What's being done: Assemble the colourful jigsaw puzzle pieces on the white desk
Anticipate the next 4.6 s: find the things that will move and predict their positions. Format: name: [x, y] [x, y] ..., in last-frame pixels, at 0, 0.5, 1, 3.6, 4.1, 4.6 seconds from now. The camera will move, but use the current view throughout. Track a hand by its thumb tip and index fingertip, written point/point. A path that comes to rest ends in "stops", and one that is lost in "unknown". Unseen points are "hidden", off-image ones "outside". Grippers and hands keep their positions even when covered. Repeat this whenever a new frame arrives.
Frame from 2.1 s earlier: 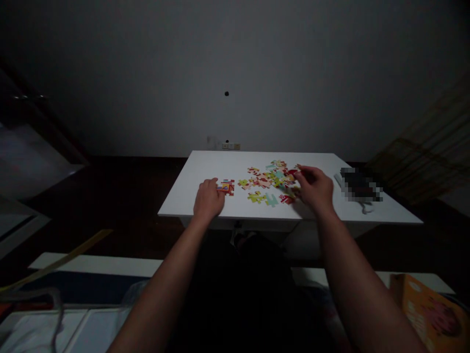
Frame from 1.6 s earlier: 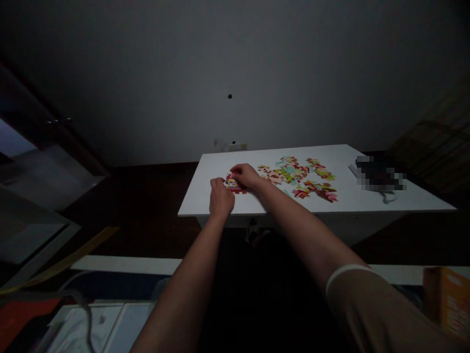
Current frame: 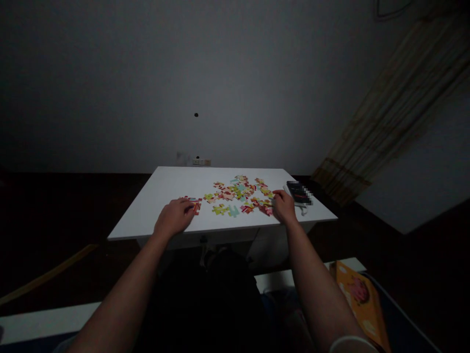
orange and pale blue jigsaw piece: hidden hidden hidden [245, 181] [198, 191] [194, 195]
left hand: [193, 208]/[195, 205] [191, 208]/[192, 208] [190, 206]/[191, 207] [177, 208]/[182, 206] [178, 208]/[184, 210] [178, 208]/[183, 211]
right hand: [276, 195]/[271, 194] [258, 201]/[261, 197] [261, 197]/[264, 201] [242, 184]/[241, 179] [198, 190]/[195, 186] [191, 194]/[191, 192]

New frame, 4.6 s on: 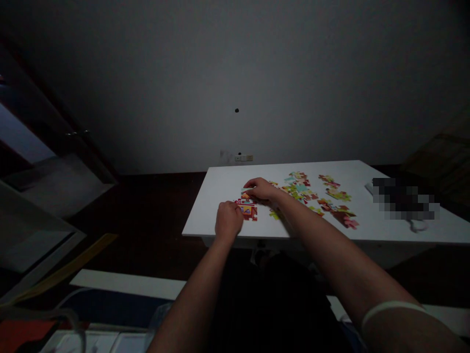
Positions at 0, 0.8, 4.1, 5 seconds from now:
left hand: [234, 208]/[239, 211] [235, 208]/[239, 210] [252, 209]/[249, 199] [232, 207]/[230, 196]

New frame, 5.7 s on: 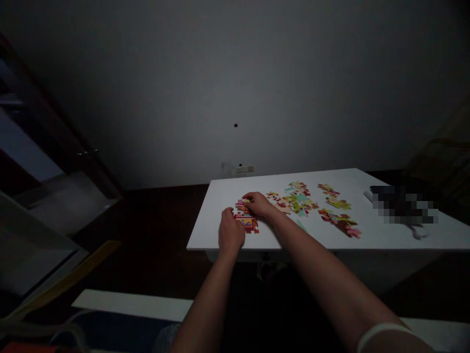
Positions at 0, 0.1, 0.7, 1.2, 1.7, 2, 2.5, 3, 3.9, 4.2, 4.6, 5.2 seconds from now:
red jigsaw piece with white stripes: [243, 205] [243, 205] [241, 206] [254, 210] [255, 213] [258, 214] [250, 217] [250, 218] [250, 217] [254, 219] stops
left hand: [234, 222]/[234, 209] [234, 222]/[235, 210] [235, 221]/[236, 212] [237, 221]/[237, 213] [238, 221]/[239, 215] [247, 220]/[246, 217] [239, 219]/[235, 217] [238, 220]/[234, 217] [241, 218]/[235, 216] [245, 218]/[236, 216] [245, 217]/[236, 216] [242, 220]/[244, 214]
right hand: [244, 203]/[240, 199] [243, 204]/[240, 201] [243, 205]/[239, 203] [259, 206]/[255, 204] [264, 212]/[258, 210] [266, 215]/[260, 213] [251, 219]/[249, 215] [253, 223]/[249, 219] [250, 223]/[248, 220] [265, 212]/[256, 204] [257, 225]/[254, 220] [336, 208]/[325, 205]

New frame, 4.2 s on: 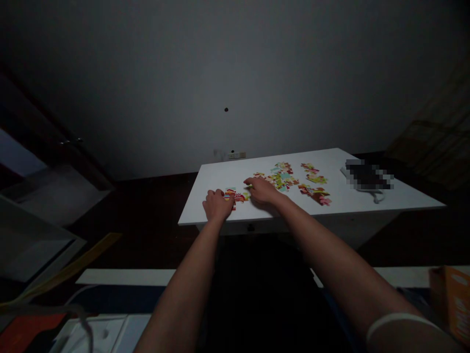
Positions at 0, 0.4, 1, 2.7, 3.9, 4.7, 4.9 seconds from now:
left hand: [231, 196]/[223, 196] [232, 196]/[223, 196] [229, 198]/[231, 193] [235, 199]/[233, 197] [234, 199]/[236, 200] stops
right hand: [250, 190]/[242, 184] [242, 202]/[240, 198] [311, 181]/[302, 180] [330, 191]/[324, 196] [307, 189]/[310, 188] stops

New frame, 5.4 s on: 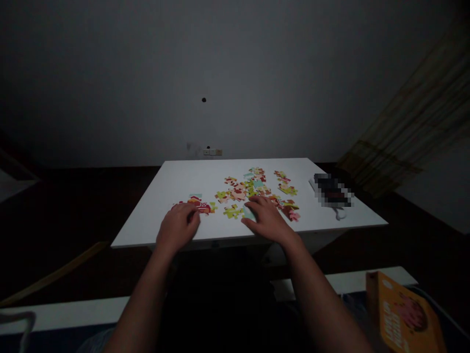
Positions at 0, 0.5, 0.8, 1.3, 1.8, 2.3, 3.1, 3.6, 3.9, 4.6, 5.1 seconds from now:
green patterned jigsaw piece: hidden hidden hidden [256, 194] [257, 191] [267, 211] stops
pale blue and green jigsaw piece: hidden hidden hidden hidden hidden hidden [251, 195] [254, 196] [256, 198] [218, 199] [209, 195]
right hand: [244, 218]/[244, 207] [249, 211]/[247, 205] [260, 206]/[253, 200] [258, 199]/[257, 190] [261, 191]/[261, 191] [272, 204]/[270, 200] [282, 188]/[280, 181] [260, 202]/[250, 194] [260, 202]/[254, 195] [221, 197]/[218, 190] [213, 195]/[212, 191]

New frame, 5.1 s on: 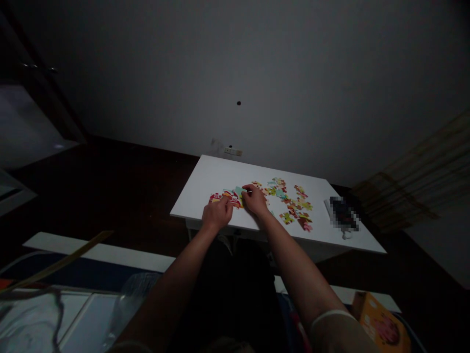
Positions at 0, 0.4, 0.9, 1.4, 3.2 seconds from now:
left hand: [228, 203]/[228, 203] [229, 205]/[229, 205] [230, 207]/[230, 210] [221, 202]/[225, 199] [190, 189]/[175, 200]
right hand: [244, 193]/[242, 189] [245, 194]/[242, 191] [242, 197]/[240, 196] [256, 194]/[253, 193] [352, 213]/[354, 224]

